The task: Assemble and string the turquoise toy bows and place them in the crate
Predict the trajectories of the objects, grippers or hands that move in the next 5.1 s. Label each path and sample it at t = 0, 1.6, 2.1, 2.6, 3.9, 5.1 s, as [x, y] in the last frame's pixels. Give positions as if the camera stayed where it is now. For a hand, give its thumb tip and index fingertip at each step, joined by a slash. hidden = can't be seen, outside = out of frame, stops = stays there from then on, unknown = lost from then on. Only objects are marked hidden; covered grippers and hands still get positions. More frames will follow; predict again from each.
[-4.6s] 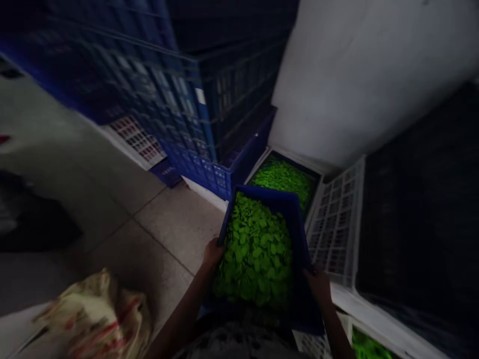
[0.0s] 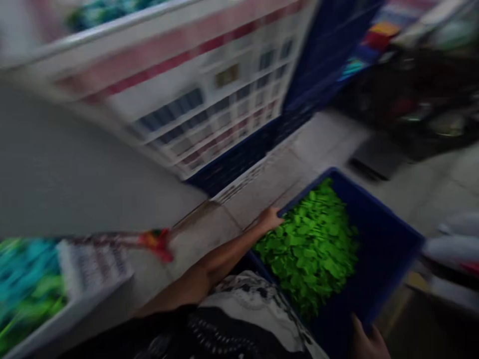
solid blue plastic bin: [337, 254] [367, 81] [336, 43] [299, 7] outside outside
pile of green plastic caps: [311, 247] [371, 72] [336, 34] [299, 1] outside outside
left hand: [283, 220]/[283, 216] [347, 72]/[342, 75] [316, 34]/[313, 37] outside/[278, 0] unknown
right hand: [347, 307]/[352, 304] [421, 60]/[411, 69] [372, 20]/[366, 30] outside outside outside

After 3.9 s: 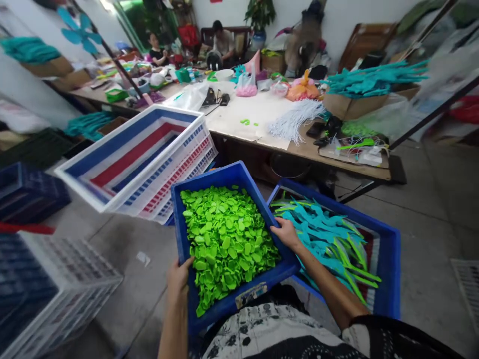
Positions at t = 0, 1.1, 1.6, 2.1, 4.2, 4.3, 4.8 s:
solid blue plastic bin: [231, 242] [267, 112] [261, 101] [259, 96] [248, 90] stops
pile of green plastic caps: [226, 242] [255, 90] [253, 79] [253, 80] [247, 99] stops
right hand: [271, 227]/[268, 224] [277, 64]/[279, 68] [266, 56]/[267, 58] [270, 61]/[271, 60] unknown

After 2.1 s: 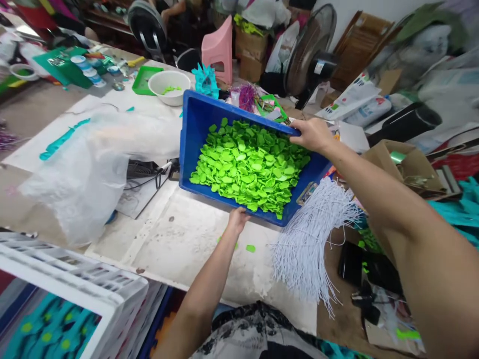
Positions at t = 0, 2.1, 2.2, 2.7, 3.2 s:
solid blue plastic bin: [251, 158] [229, 138] stops
pile of green plastic caps: [249, 168] [234, 190] stops
small green plastic cap: hidden [288, 237] [288, 237] [288, 237] [309, 280]
left hand: [248, 210]/[246, 206] [190, 203]/[184, 196] [186, 217]/[178, 211] [195, 244]/[185, 234] [198, 245]/[187, 234]

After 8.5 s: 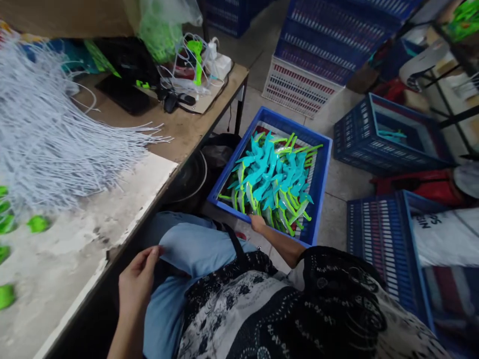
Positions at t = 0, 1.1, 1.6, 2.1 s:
left hand: [160, 248]/[162, 249] [184, 241]/[183, 244] [180, 248]/[178, 250] [220, 223]/[218, 222]

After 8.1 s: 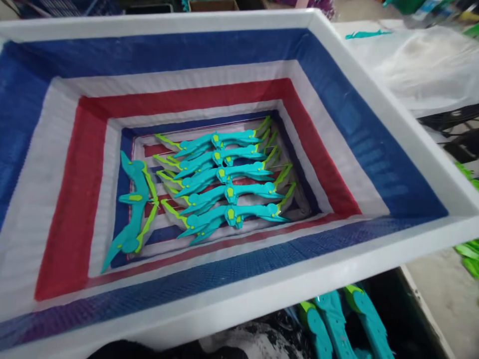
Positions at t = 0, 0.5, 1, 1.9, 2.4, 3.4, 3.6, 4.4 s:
turquoise toy bow with green tips: [370, 321] [370, 321] outside outside outside outside outside outside

